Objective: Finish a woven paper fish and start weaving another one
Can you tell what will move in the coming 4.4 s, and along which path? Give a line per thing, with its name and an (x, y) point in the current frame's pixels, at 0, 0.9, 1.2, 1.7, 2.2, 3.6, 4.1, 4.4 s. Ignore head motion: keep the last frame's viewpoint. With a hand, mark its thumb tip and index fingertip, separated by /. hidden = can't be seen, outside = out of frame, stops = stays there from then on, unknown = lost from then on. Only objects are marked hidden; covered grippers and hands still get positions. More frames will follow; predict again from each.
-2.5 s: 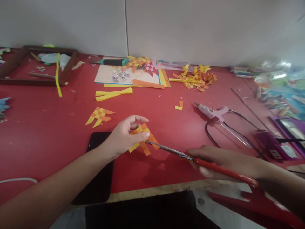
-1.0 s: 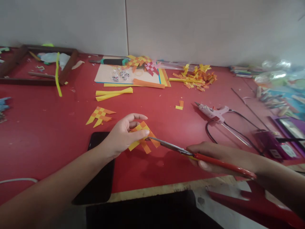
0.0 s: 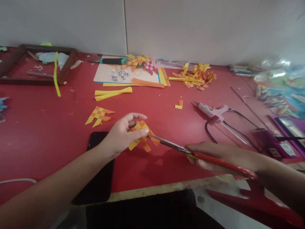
red-handled scissors: (193, 154) (191, 152) (192, 153) (192, 154) (191, 154) (197, 148) (193, 152) (190, 152)
orange and yellow woven paper fish: (142, 134) (142, 134) (142, 134) (142, 135) (143, 135) (140, 123) (144, 125) (145, 126)
left hand: (148, 129)/(144, 120) (148, 129)/(145, 121) (149, 130)/(145, 121) (150, 131)/(146, 122) (151, 131)/(148, 122) (147, 126)/(139, 110) (147, 124)/(142, 111) (148, 127)/(143, 113)
right hand: (194, 166)/(200, 166) (189, 164)/(199, 164) (190, 166)/(200, 165) (190, 165)/(200, 165) (190, 167)/(203, 165) (196, 160)/(201, 161) (191, 164)/(202, 163) (188, 164)/(199, 165)

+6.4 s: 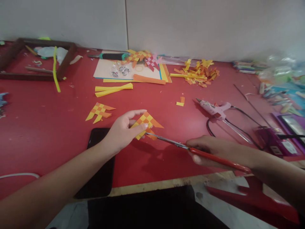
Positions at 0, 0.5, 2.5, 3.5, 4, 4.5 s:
red-handled scissors: (191, 149) (191, 150) (189, 122) (183, 133) (180, 138) (175, 137)
orange and yellow woven paper fish: (146, 123) (147, 124) (137, 118) (131, 114) (128, 112) (128, 113)
left hand: (149, 123)/(145, 112) (149, 124)/(146, 112) (145, 115)/(136, 115) (142, 111)/(132, 107) (139, 110)/(129, 105) (139, 109)/(129, 106)
right hand: (189, 162)/(202, 160) (189, 162)/(203, 159) (189, 127)/(181, 130) unknown

